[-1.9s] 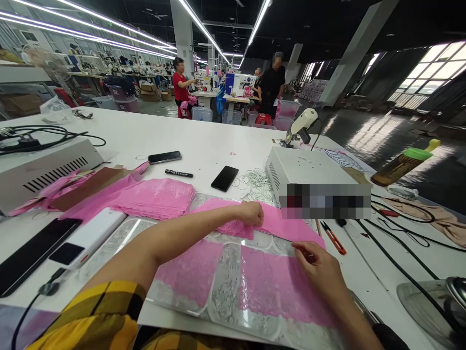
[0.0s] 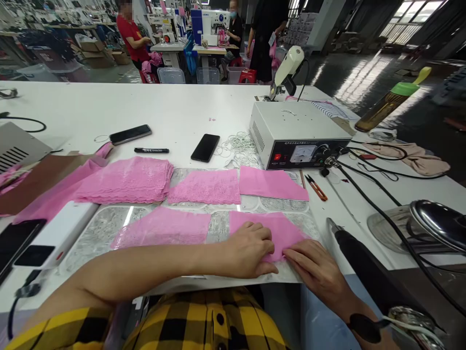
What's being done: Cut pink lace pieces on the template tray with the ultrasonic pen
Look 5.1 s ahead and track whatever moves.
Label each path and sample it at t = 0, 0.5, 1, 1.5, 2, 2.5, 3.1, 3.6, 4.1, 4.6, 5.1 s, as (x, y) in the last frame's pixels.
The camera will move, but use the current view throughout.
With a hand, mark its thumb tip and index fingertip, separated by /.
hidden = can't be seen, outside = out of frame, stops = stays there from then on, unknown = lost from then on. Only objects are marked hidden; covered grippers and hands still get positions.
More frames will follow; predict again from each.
sheer pink fabric piece: (271, 233) (269, 230) (270, 231) (269, 230) (213, 222) (183, 244) (182, 242) (174, 241) (167, 228) stops
left hand: (275, 274)/(267, 256) (275, 257)/(273, 259) (271, 253)/(274, 258) (270, 252)/(270, 258) (210, 211)/(209, 226) (160, 236)/(160, 239) (151, 231)/(162, 228) (141, 236)/(162, 224) (243, 257)/(261, 245) (255, 251)/(273, 241) (282, 258)/(302, 240)
right hand: (292, 255)/(281, 252) (294, 255)/(283, 253) (290, 258)/(284, 250) (303, 243)/(292, 231) (206, 235)/(184, 231) (216, 237)/(217, 230) (203, 229)/(212, 233) (228, 214)/(232, 212) (325, 248)/(316, 240) (335, 252)/(329, 246) (340, 265)/(336, 256)

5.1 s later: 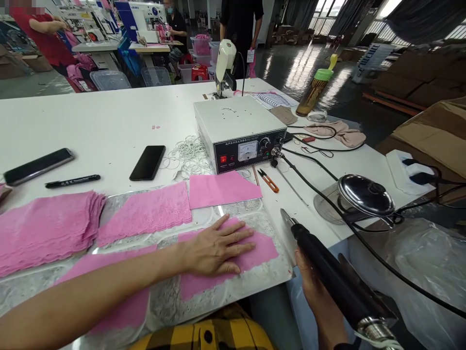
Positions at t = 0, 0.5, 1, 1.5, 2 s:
black ultrasonic cutting pen: (336, 279) (346, 275) (369, 266) (384, 289) (368, 282)
right hand: (298, 258)/(293, 250) (309, 260)/(346, 246) (361, 247)/(363, 234) (414, 306)/(389, 274) (385, 289)/(370, 266)

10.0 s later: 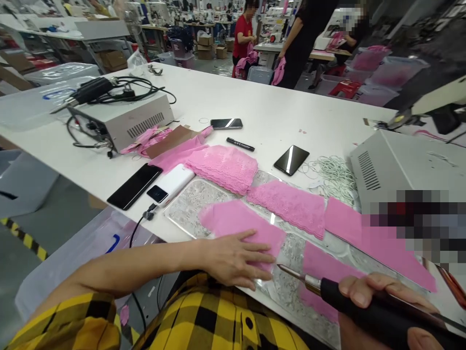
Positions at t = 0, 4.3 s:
left hand: (254, 290)/(269, 279) (184, 220)/(204, 218)

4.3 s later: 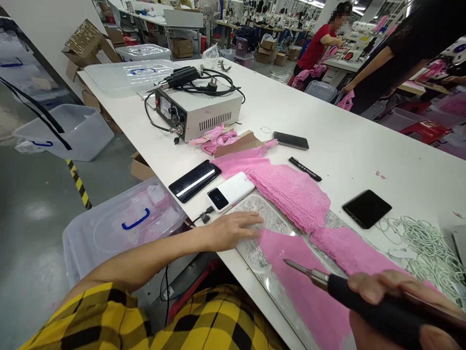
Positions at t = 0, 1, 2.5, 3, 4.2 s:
black ultrasonic cutting pen: (400, 321) (341, 261) (357, 257) (367, 260) outside
left hand: (236, 231)/(259, 238) (269, 288)/(272, 267) (267, 283)/(273, 265) (266, 283)/(273, 266) (264, 256)/(276, 251)
right hand: (426, 318)/(405, 289) (328, 252)/(323, 237) (333, 241)/(332, 231) (335, 239)/(334, 231) (421, 271)/(422, 266)

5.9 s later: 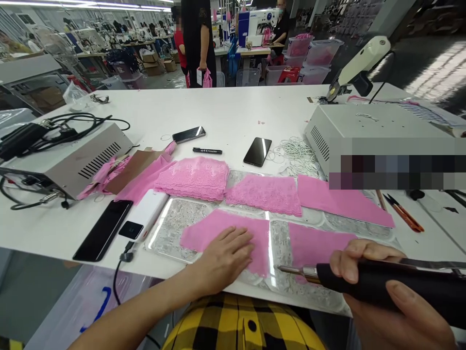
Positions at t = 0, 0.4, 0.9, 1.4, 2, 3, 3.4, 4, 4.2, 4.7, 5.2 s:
black ultrasonic cutting pen: (397, 287) (407, 279) (394, 254) (367, 234) (354, 229) (363, 239) (368, 246) (360, 252) (351, 248) (318, 221) (303, 215)
left hand: (252, 258)/(255, 247) (265, 269)/(269, 241) (267, 269)/(272, 241) (267, 269)/(272, 243) (267, 268)/(273, 244) (265, 289)/(271, 272) (264, 291)/(270, 276) (266, 294)/(269, 277) (262, 289)/(267, 272) (236, 251)/(239, 228) (237, 251)/(240, 227)
right hand: (394, 282)/(370, 258) (390, 272)/(371, 251) (364, 245)/(352, 226) (333, 222)/(329, 208) (325, 218)/(324, 213) (329, 230)/(325, 224) (344, 240)/(332, 228) (335, 247)/(326, 239) (339, 242)/(327, 230) (297, 215)/(293, 205) (283, 208)/(279, 199)

